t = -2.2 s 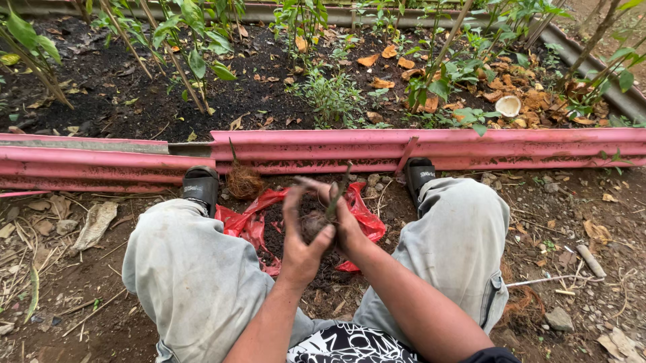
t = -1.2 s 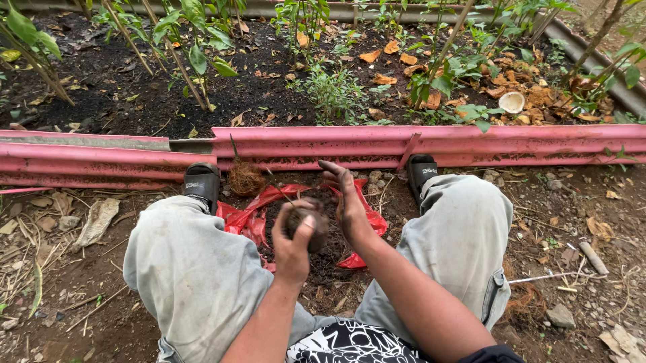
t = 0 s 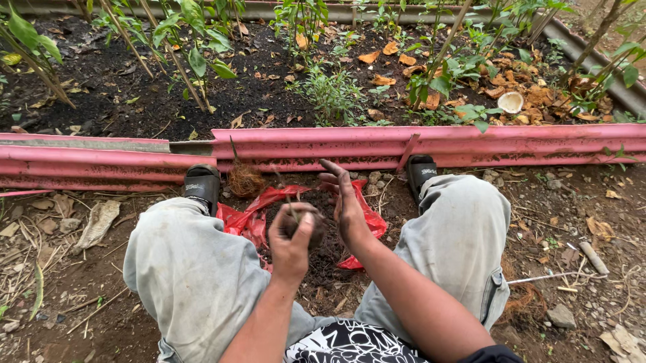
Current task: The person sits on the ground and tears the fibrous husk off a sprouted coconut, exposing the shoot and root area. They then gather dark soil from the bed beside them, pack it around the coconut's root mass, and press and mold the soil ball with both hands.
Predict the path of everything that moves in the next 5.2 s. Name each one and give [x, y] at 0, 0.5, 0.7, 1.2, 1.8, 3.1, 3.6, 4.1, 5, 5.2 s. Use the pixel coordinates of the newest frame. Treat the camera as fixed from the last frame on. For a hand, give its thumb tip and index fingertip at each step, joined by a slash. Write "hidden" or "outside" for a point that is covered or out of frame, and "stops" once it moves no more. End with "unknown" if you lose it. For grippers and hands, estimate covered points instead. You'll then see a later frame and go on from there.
soil ball with green shoot: [303, 227] [311, 228] [310, 209] [314, 226] [308, 225] [305, 224] [310, 232] [307, 217] [300, 234] [303, 224]
left hand: [310, 219]/[311, 213] [284, 223]/[266, 188] [286, 219]/[292, 188] [300, 212]/[308, 203] [303, 215]/[310, 207] [286, 203]/[292, 194] [305, 210]/[308, 208] [278, 209]/[300, 198] [291, 213]/[301, 200] [284, 216]/[295, 202]
right hand: [348, 175]/[323, 161] [317, 202]/[297, 220] [331, 194]/[308, 186] [327, 187]/[307, 180] [310, 197]/[295, 188] [318, 195]/[303, 187] [317, 206]/[311, 185] [336, 202]/[316, 173] [296, 226]/[290, 194] [326, 191]/[315, 166]

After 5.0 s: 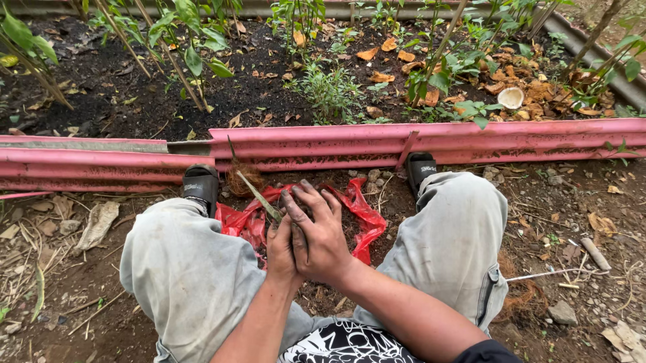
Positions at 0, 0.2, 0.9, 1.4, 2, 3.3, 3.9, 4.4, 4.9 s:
soil ball with green shoot: [298, 234] [300, 224] [295, 230] [307, 235] [293, 228] [302, 236] [309, 211] [294, 224] [309, 233]
left hand: [289, 213]/[299, 200] [282, 216]/[293, 202] [292, 207]/[297, 208] [291, 211]/[309, 215] [263, 209]/[295, 200] [278, 215]/[307, 216] [269, 217]/[275, 186] [300, 217]/[300, 213] [268, 219]/[260, 189]
right hand: [294, 226]/[287, 194] [324, 191]/[313, 165] [300, 226]/[295, 188] [330, 208]/[322, 173] [287, 246]/[287, 197] [318, 201]/[306, 169] [326, 183]/[306, 185] [343, 179]/[318, 155] [319, 202]/[293, 226]

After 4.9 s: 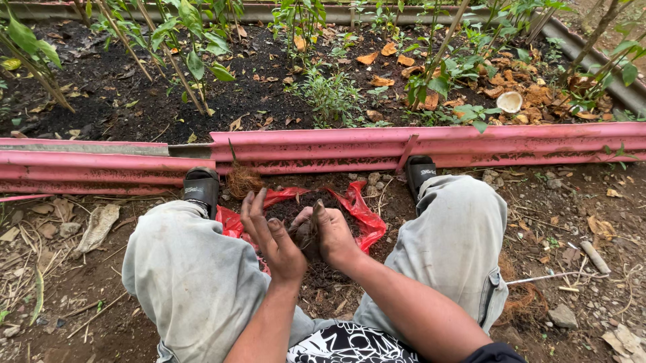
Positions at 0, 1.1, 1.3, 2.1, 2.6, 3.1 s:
soil ball with green shoot: [310, 236] [304, 240] [307, 221] [300, 239] [289, 216] [312, 231]
left hand: [269, 221]/[261, 192] [253, 222]/[249, 193] [266, 218]/[269, 191] [255, 233]/[240, 197] [296, 211]/[283, 198] [280, 217]/[262, 188]
right hand: [320, 204]/[294, 228] [311, 212]/[286, 234] [333, 188]/[299, 200] [316, 212]/[285, 228] [331, 204]/[298, 181] [332, 196]/[290, 209]

